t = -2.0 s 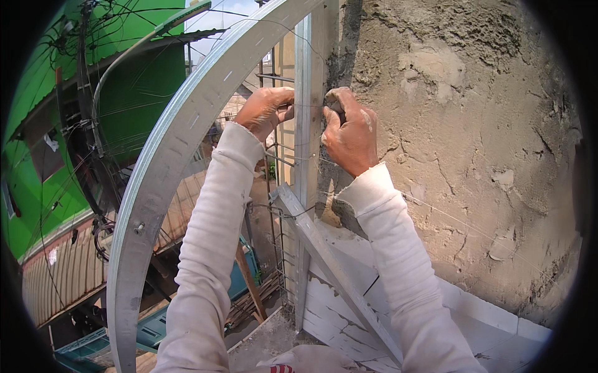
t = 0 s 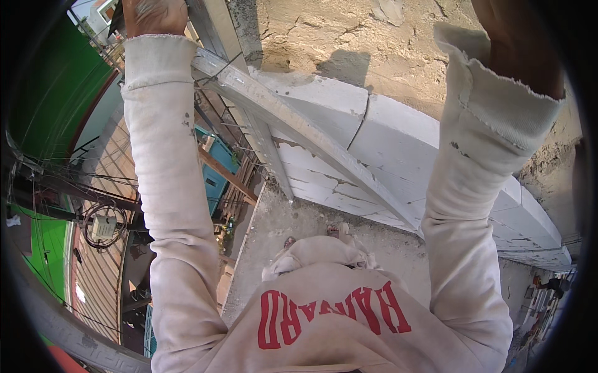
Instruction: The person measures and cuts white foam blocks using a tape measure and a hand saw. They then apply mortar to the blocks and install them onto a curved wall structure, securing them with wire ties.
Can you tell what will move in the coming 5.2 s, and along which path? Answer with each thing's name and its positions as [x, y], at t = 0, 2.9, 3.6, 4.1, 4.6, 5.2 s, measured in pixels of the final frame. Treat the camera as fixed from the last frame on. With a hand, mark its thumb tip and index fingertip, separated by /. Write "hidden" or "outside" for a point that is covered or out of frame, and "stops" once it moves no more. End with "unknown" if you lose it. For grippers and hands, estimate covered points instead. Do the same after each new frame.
left hand: outside [504, 276]/[502, 272] [501, 279]/[499, 277] [496, 280]/[494, 279] [531, 292]/[530, 292] [522, 298]/[521, 297]
right hand: outside [397, 337]/[394, 340] [469, 335]/[468, 334] [503, 328]/[501, 327] [488, 340]/[485, 340] [504, 342]/[504, 342]

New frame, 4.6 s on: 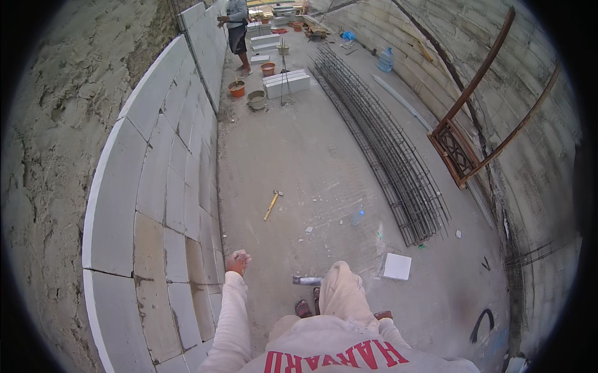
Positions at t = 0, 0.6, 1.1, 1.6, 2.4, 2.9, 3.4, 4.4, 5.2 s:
left hand: [243, 253]/[245, 252] [263, 226]/[264, 229] [261, 152]/[261, 152] [272, 102]/[273, 104] [282, 85]/[282, 88] [286, 80]/[284, 85] [281, 69]/[278, 72] [308, 83]/[308, 84] [338, 107]/[338, 109]
right hand: [377, 314]/[377, 315] [363, 188]/[363, 189] [350, 145]/[348, 147] [346, 116]/[345, 117] [334, 73]/[333, 74] [332, 66]/[331, 68] [327, 68]/[329, 68] [325, 60]/[327, 60] [281, 85]/[280, 86]

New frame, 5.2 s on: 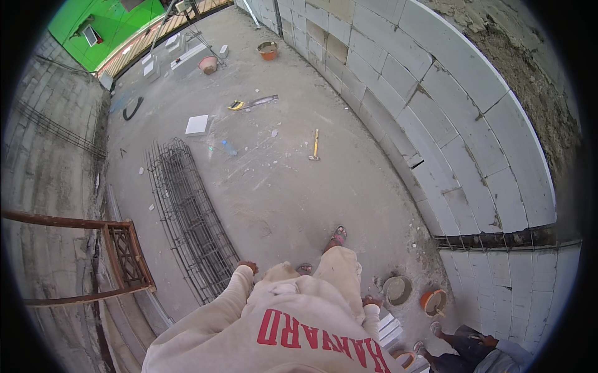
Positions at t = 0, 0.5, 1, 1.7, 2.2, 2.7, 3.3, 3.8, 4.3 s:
faded orange plastic bucket: [208, 65] [208, 65] [208, 65] [208, 65] [208, 65] [208, 65] [213, 65] [207, 31] hidden
left hand: [257, 267]/[257, 268] [276, 228]/[274, 230] [267, 164]/[267, 167] [233, 98]/[234, 100] [217, 79]/[218, 81] [193, 56]/[194, 59] [249, 43]/[251, 44] [269, 30]/[272, 33] [289, 44]/[291, 46]
right hand: [362, 298]/[364, 298] [389, 225]/[391, 225] [382, 149]/[383, 149] [328, 79]/[331, 81] [299, 28]/[299, 29] [250, 29]/[250, 30] [209, 54]/[209, 57] [213, 26]/[214, 29] [224, 37]/[227, 36]

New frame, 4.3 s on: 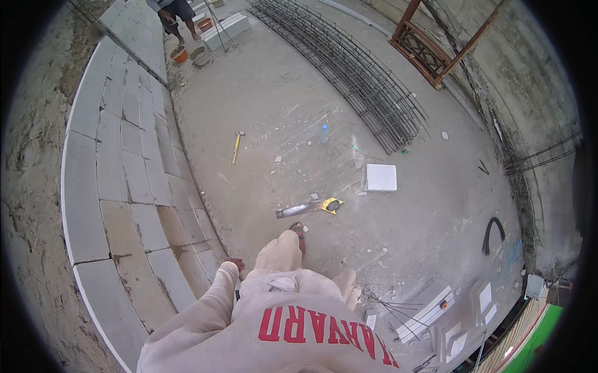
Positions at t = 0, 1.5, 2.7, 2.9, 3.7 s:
faded orange plastic bucket: hidden [267, 22] [252, 16] [246, 14] [246, 14]
left hand: [242, 263]/[242, 263] [184, 109]/[185, 110] [205, 57]/[207, 61] [211, 61]/[213, 65] [238, 24]/[244, 27]
right hand: [366, 313]/[362, 315] outside [244, 17]/[245, 18] [242, 26]/[243, 27] [201, 50]/[200, 48]

